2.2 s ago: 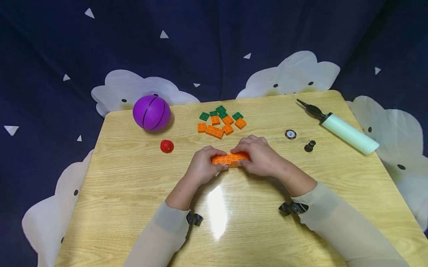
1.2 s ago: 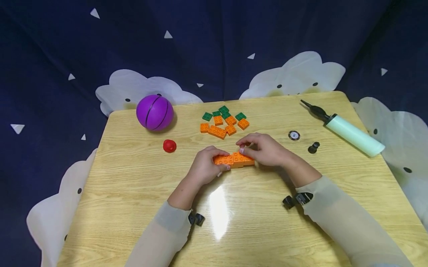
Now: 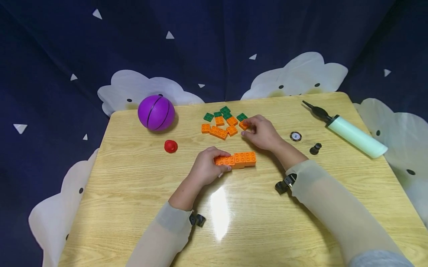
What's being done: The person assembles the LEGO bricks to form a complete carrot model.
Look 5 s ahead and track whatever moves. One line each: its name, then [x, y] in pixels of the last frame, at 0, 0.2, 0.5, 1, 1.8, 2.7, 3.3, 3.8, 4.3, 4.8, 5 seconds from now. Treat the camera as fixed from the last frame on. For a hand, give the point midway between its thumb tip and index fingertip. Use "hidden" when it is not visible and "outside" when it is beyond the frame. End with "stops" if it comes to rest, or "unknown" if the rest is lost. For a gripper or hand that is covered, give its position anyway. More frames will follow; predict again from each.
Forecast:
small orange LEGO brick: [244, 125] [244, 125] [244, 125] [244, 127] [234, 140] [228, 156] stops
right hand: [244, 128] [244, 126] [244, 126] [244, 127] [235, 140] [230, 155] [230, 159] [231, 160] [231, 160] [233, 159] [238, 159]

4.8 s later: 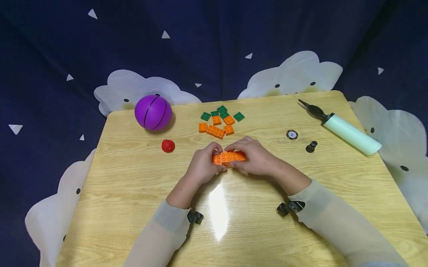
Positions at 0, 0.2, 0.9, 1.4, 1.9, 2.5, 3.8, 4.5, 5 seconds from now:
small orange LEGO brick: [203, 128] [203, 128] [203, 128] [203, 128] [203, 128] [203, 128] [202, 129] [201, 133] [202, 138]
left hand: [226, 161] [226, 161] [226, 160] [223, 159] [211, 153] [204, 137] [202, 129] [202, 134] [204, 140]
right hand: [230, 158] [235, 158] [248, 158] stops

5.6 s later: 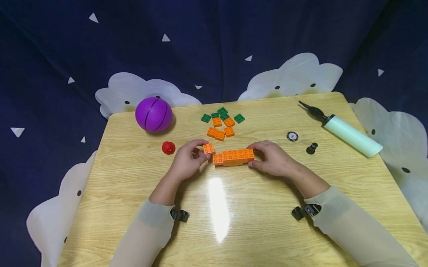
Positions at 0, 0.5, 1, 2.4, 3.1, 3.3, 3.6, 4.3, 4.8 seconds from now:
small orange LEGO brick: [209, 149] [214, 155] [217, 156] stops
left hand: [211, 150] [216, 156] [220, 157] [222, 157] [221, 158] [217, 158] [212, 152] [210, 136] [212, 132]

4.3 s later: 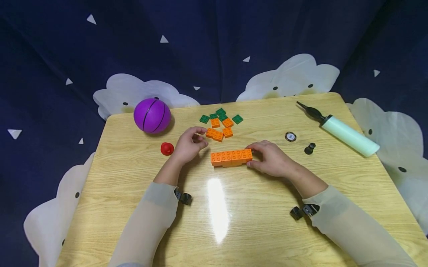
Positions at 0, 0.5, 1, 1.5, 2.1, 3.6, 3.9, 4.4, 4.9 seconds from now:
small orange LEGO brick: [211, 133] [211, 133] [211, 133] [209, 134] [205, 139] [218, 149] stops
left hand: [209, 137] [211, 133] [213, 132] [211, 135] [206, 139] [221, 149] stops

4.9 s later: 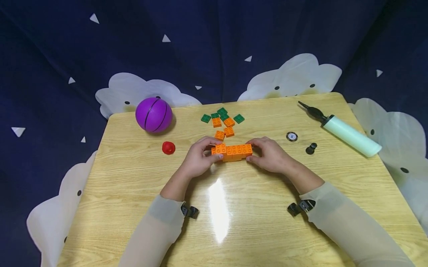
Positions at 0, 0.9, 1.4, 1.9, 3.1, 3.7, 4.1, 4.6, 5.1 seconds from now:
left hand: [224, 150] [224, 150] [216, 148] [212, 138] [221, 134] [219, 136] [218, 136] [218, 135] [223, 138]

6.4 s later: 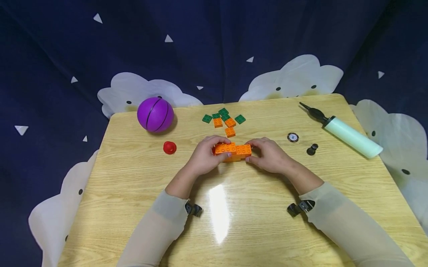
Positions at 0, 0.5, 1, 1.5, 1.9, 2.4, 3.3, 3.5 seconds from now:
left hand: [233, 148] [233, 147] [233, 148] [225, 151] [218, 154] stops
right hand: [248, 152] [247, 152] [247, 151] [248, 152] [249, 152] [251, 145] [240, 134] [237, 133]

